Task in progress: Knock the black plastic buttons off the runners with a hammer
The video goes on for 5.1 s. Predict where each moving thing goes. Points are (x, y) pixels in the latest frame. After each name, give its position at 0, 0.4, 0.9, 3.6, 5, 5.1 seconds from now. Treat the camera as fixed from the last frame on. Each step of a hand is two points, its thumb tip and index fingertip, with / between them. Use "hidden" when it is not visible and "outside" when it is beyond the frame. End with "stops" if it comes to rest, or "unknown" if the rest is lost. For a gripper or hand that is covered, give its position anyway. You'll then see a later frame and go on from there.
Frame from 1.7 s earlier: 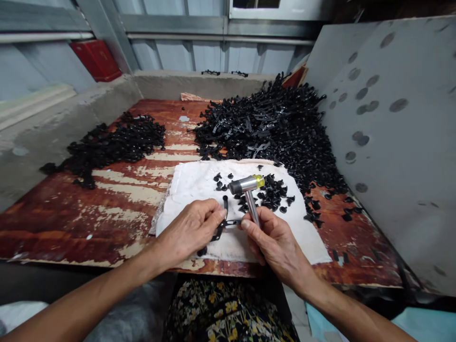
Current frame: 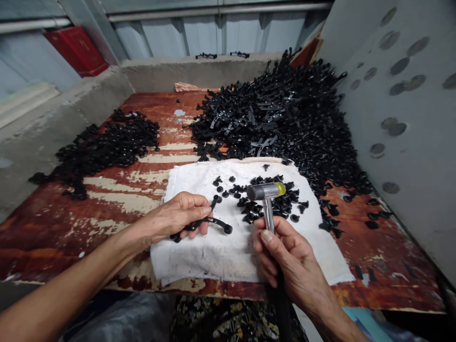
yellow-tipped mallet hammer: (269, 225) (270, 225) (268, 223) hidden (314, 212) (316, 212)
black plastic runner with buttons: hidden hidden hidden (179, 157) (254, 224) (269, 226)
left hand: (221, 213)/(209, 221) (223, 213)/(209, 220) (221, 211)/(201, 218) (185, 158)/(185, 153) (237, 229)/(237, 240) (250, 233)/(255, 247)

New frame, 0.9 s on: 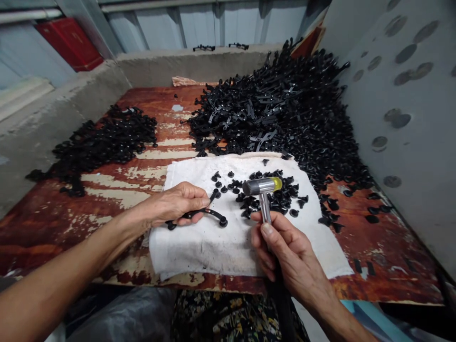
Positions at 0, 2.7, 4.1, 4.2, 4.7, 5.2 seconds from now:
yellow-tipped mallet hammer: (266, 218) hidden (313, 206) (315, 206) (316, 210) (316, 212)
black plastic runner with buttons: hidden (176, 152) (252, 218) (267, 220) (195, 239) (191, 235)
left hand: (219, 206)/(199, 213) (182, 153)/(182, 148) (234, 224)/(235, 235) (248, 228)/(253, 241) (180, 248)/(207, 237) (177, 245)/(202, 229)

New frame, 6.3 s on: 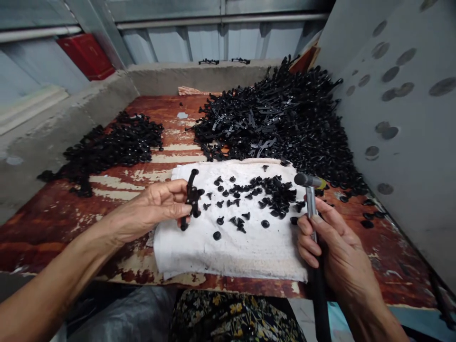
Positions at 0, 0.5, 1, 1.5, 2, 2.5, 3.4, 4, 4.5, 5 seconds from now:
black plastic runner with buttons: (192, 199) (190, 207) (179, 209) (192, 216) (201, 211) (182, 248) (192, 240) (196, 245) (199, 245) (200, 244)
left hand: (195, 209)/(196, 203) (203, 208)/(197, 203) (197, 209)/(190, 204) (207, 215)/(201, 214) (214, 216)/(216, 211) (191, 247)/(199, 242) (211, 234)/(198, 236) (219, 239)/(201, 241) (220, 241)/(203, 243) (215, 236)/(202, 244)
right hand: (309, 212)/(309, 201) (307, 212)/(308, 201) (307, 214)/(308, 202) (306, 214)/(309, 202) (308, 214)/(310, 202) (308, 215)/(310, 203) (303, 220)/(309, 204) (307, 222)/(312, 205) stops

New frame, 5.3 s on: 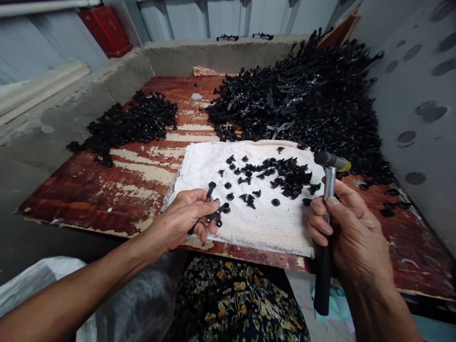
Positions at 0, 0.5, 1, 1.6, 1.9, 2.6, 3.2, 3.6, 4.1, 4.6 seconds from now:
yellow-tipped mallet hammer: (329, 195) (306, 201) (245, 200) (249, 200) (265, 198) (251, 200) (242, 200) (251, 198) (259, 208) (224, 206)
black plastic runner with buttons: (212, 211) (213, 211) (213, 214) (213, 214) (213, 214) (214, 214) (214, 213) (216, 213) (212, 213) (203, 230)
left hand: (222, 204)/(211, 211) (218, 204)/(213, 209) (218, 207)/(213, 208) (223, 207)/(217, 208) (222, 205)/(215, 208) (219, 206)/(216, 208) (219, 208)/(220, 209) (219, 207)/(219, 208) (217, 205)/(214, 206) (215, 213)/(220, 209)
right hand: (322, 196)/(328, 183) (303, 207)/(297, 184) (276, 228)/(245, 198) (284, 231)/(245, 196) (283, 234)/(257, 194) (285, 238)/(253, 199) (284, 235)/(245, 200) (282, 233)/(250, 194) (266, 222)/(250, 203) (202, 224)/(219, 219)

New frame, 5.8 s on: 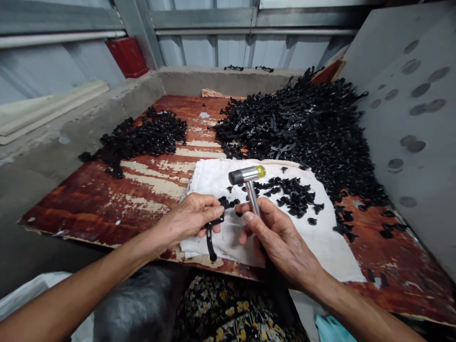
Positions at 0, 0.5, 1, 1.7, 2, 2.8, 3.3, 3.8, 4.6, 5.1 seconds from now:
yellow-tipped mallet hammer: (254, 206) (268, 218) (268, 219) (267, 218) (258, 216) (230, 196) (233, 198) (271, 211) (283, 216) (284, 216)
black plastic runner with buttons: (212, 224) (204, 211) (203, 213) (204, 213) (202, 212) (202, 213) (202, 213) (238, 229) (235, 236) (234, 234)
left hand: (230, 209)/(220, 218) (224, 200)/(213, 206) (222, 200)/(210, 207) (221, 200)/(210, 209) (216, 201)/(208, 210) (213, 202)/(207, 209) (214, 201)/(206, 209) (232, 218)/(223, 202) (247, 222)/(230, 230) (247, 220)/(233, 228)
right hand: (243, 211)/(239, 213) (258, 222)/(255, 226) (257, 222)/(254, 227) (257, 222)/(254, 228) (257, 223)/(248, 228) (264, 223)/(231, 192) (262, 220)/(235, 193) (257, 219)/(263, 231) (278, 220)/(279, 236) (280, 219)/(279, 237)

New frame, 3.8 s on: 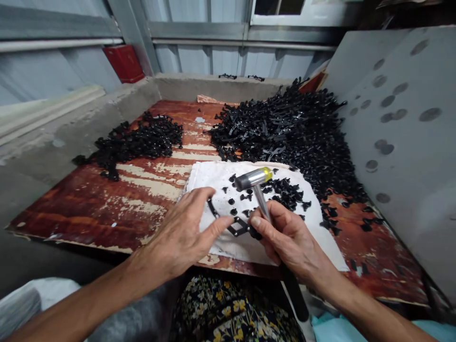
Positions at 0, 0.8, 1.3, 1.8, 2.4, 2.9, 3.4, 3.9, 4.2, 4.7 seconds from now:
yellow-tipped mallet hammer: (264, 207) (274, 212) (275, 212) (275, 212) (265, 215) (262, 202) (262, 201) (260, 209) (258, 206) (244, 209)
black plastic runner with buttons: (234, 224) (231, 232) (230, 230) (228, 229) (224, 232) (224, 232) (224, 231) stops
left hand: (228, 214)/(219, 201) (242, 219)/(226, 227) (242, 217)/(229, 225) (240, 216)/(227, 227) (230, 217)/(219, 228) (230, 217)/(218, 226) (230, 216)/(218, 227) (243, 218)/(233, 231) (244, 218)/(231, 232) (228, 218)/(214, 227)
right hand: (251, 214)/(257, 226) (269, 215)/(271, 231) (271, 214)/(271, 232) (271, 215)/(272, 231) (271, 224)/(257, 211) (280, 237)/(262, 198) (279, 226)/(259, 196) (255, 212)/(250, 213) (255, 211)/(250, 220) (272, 241)/(243, 209)

